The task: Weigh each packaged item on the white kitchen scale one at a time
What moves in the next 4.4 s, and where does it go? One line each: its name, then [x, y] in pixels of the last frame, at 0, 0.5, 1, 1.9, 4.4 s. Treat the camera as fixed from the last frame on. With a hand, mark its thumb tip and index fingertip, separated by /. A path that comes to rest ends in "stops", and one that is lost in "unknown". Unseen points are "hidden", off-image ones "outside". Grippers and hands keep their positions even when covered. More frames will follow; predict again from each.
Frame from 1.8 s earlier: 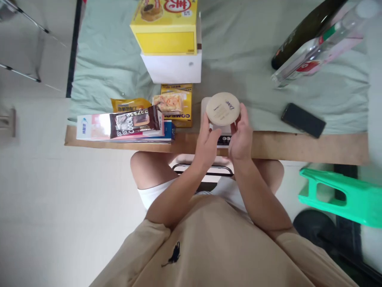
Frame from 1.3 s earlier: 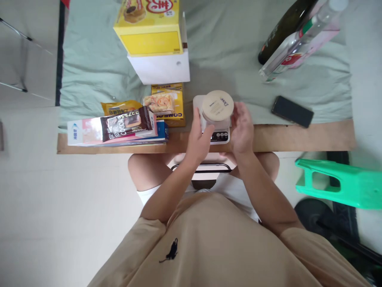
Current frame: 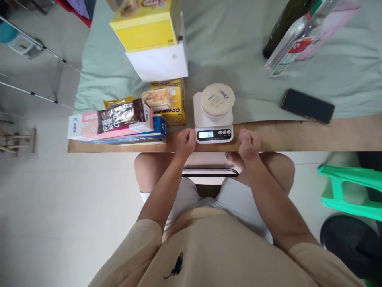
round beige Dove jar: [217, 102] [217, 102] [217, 102] [217, 101] [129, 90]
left hand: [192, 129]/[185, 141] [193, 129]/[185, 142] [194, 131]/[189, 142] [224, 119]/[201, 92] [51, 27]/[67, 27]
right hand: [241, 127]/[246, 143] [238, 130]/[247, 144] [246, 124]/[253, 142] [228, 93]/[227, 86] outside/[26, 29]

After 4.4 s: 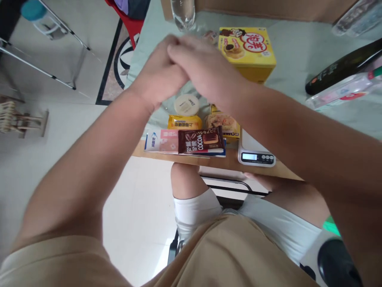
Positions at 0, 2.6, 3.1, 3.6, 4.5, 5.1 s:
clear bottle with red label and white cap: [345, 91] [285, 114] stops
left hand: [191, 65]/[191, 60] [273, 140]/[265, 120] [241, 155]/[235, 163] stops
right hand: [168, 43]/[168, 62] [281, 149]/[287, 123] [283, 161]/[276, 162] [292, 158]/[283, 162] [292, 158]/[282, 161] [288, 158]/[280, 161]

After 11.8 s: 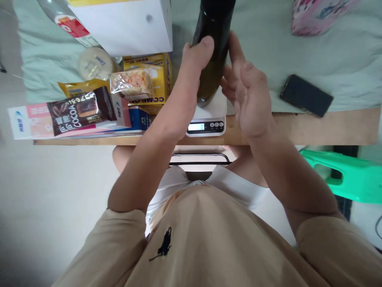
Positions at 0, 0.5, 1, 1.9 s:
right hand: [236, 63]/[224, 37] [234, 101]/[230, 89] [223, 124]/[227, 134] [230, 116]/[233, 131]

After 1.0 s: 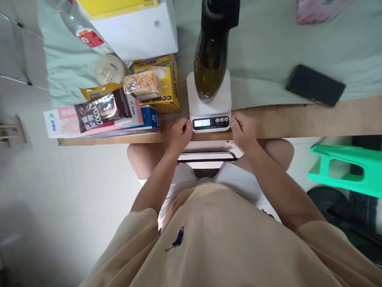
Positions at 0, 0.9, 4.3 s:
right hand: [228, 117]/[232, 128] [235, 109]/[239, 124] unknown

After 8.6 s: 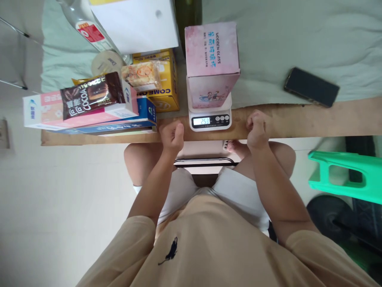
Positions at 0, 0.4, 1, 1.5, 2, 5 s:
pink printed box: [212, 65] [212, 65] [212, 65] [212, 65] [212, 65] [375, 108]
right hand: [253, 111]/[250, 128] [253, 110]/[250, 128] [248, 112]/[251, 129] [242, 112]/[247, 129] [241, 112]/[248, 129] [336, 133]/[371, 120]

